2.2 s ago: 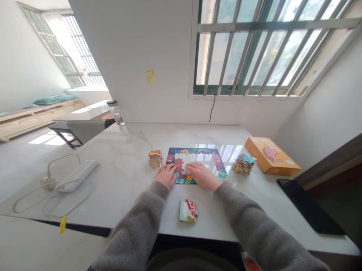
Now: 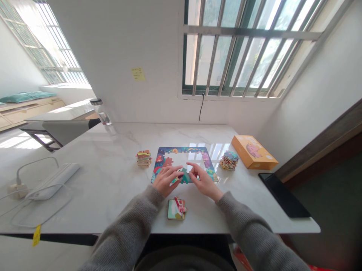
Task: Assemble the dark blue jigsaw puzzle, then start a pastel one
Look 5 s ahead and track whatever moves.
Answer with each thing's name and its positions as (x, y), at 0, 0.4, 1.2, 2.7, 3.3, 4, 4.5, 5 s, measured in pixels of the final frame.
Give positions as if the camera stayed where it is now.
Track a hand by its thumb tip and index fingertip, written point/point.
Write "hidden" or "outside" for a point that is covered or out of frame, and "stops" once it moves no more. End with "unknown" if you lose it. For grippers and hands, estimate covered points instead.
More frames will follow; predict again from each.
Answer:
turquoise leaf-patterned jigsaw piece: (186, 175) (183, 174) (186, 173) (203, 170) stops
left hand: (179, 178)/(183, 174) (180, 180)/(183, 171) (180, 180)/(181, 173) (178, 178)/(182, 175) (197, 177)/(201, 173) (195, 179)/(201, 173) (195, 177)/(200, 172) (192, 174)/(197, 172)
right hand: (189, 174)/(186, 165) (186, 174)/(185, 169) (187, 178)/(185, 168) (209, 173)/(203, 169) (213, 174)/(206, 172) (211, 175)/(204, 172) (219, 168)/(213, 162) (230, 158)/(232, 156)

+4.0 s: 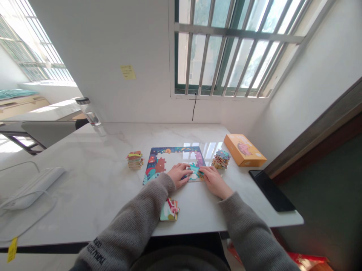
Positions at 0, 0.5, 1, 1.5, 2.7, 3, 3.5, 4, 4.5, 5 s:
navy and teal jigsaw piece: (222, 154) (222, 154) (223, 156) (215, 156) (193, 170) (192, 171) (191, 170) (185, 165) (186, 165) (190, 161)
left hand: (188, 178)/(194, 173) (187, 177)/(192, 171) (185, 174)/(190, 171) (186, 172)/(191, 166) (188, 174)/(189, 166) (188, 177)/(192, 168) (189, 179)/(190, 168) (182, 171)/(183, 162) (184, 171)/(183, 163) (190, 163)/(187, 157)
right hand: (204, 174)/(196, 171) (210, 167)/(205, 162) (221, 157)/(224, 154) (215, 161)/(217, 153) (196, 170)/(197, 167) (195, 171)/(196, 167) (195, 171)/(196, 167) (208, 165)/(205, 162) (203, 171)/(197, 168) (201, 173)/(196, 169)

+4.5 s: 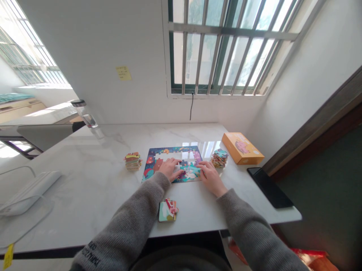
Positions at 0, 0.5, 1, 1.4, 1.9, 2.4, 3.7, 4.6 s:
navy and teal jigsaw piece: (184, 165) (188, 161) stops
left hand: (182, 171)/(181, 162) (188, 163)/(185, 157) (190, 163)/(188, 157) (187, 164)/(190, 160) (185, 166)/(189, 164) (186, 166)/(191, 159) (183, 167)/(187, 166) (183, 168)/(188, 166)
right hand: (201, 170)/(195, 168) (199, 173)/(194, 168) (196, 172)/(192, 164) (193, 172)/(191, 164) (194, 174)/(191, 164) (194, 174)/(191, 165) (195, 167)/(191, 161) (199, 169)/(192, 165)

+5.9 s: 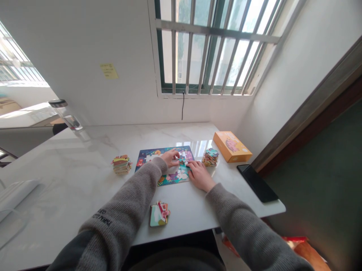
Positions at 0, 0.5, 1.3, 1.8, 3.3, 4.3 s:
navy and teal jigsaw piece: (183, 160) (181, 155) (182, 155) (182, 156) (180, 166) (172, 163)
left hand: (178, 161)/(178, 159) (178, 157)/(180, 154) (179, 158)/(181, 155) (179, 157)/(179, 154) (173, 172)/(177, 167) (172, 169)/(172, 159)
right hand: (189, 171)/(186, 166) (189, 171)/(186, 166) (186, 162)/(181, 156) (188, 159)/(185, 151) (182, 165)/(182, 158) (189, 161)/(186, 157)

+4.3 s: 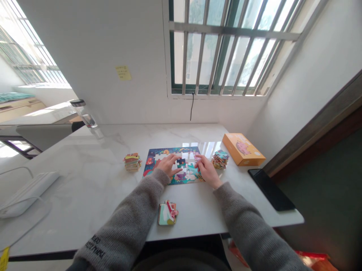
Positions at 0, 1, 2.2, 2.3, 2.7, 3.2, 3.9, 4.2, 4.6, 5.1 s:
navy and teal jigsaw piece: (181, 163) (186, 166) (185, 165) (184, 165) (183, 164) (178, 166) (186, 165) (183, 166) (186, 168) (187, 167)
left hand: (180, 169)/(181, 159) (182, 171)/(187, 161) (181, 170)/(182, 161) (180, 169)/(181, 160) (179, 169)/(179, 161) (175, 169)/(175, 161) (180, 169)/(183, 159) (181, 170)/(183, 163) (184, 174)/(186, 166) (185, 172)/(187, 164)
right hand: (198, 162)/(194, 157) (193, 166)/(189, 163) (197, 160)/(193, 158) (199, 160)/(194, 158) (202, 162)/(197, 161) (200, 164)/(195, 162) (188, 165)/(190, 167) (189, 165)/(192, 166) (190, 167)/(188, 159) (191, 164)/(191, 166)

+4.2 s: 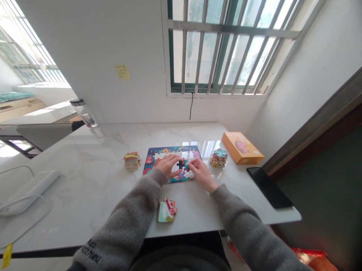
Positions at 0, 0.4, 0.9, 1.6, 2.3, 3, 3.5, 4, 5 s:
navy and teal jigsaw piece: (183, 164) (185, 167) (187, 165) (183, 163) (190, 159) (177, 161) (176, 163) (176, 164) hidden
dark green and teal jigsaw piece: (220, 153) (220, 153) (220, 153) (220, 153) (220, 153) (220, 153) (220, 153) (220, 154) (183, 169)
left hand: (181, 169)/(182, 162) (183, 172)/(185, 165) (184, 171)/(186, 162) (181, 168)/(182, 165) (190, 163)/(192, 161) (176, 164)/(177, 162) (173, 167)/(175, 162) (173, 166)/(175, 164) (180, 176)/(182, 166)
right hand: (188, 163)/(191, 164) (189, 165)/(187, 158) (190, 163)/(190, 165) (201, 170)/(195, 170) (201, 170)/(197, 174) (200, 171)/(197, 175) (202, 166)/(196, 165) (219, 155)/(222, 154) (186, 175)/(184, 163)

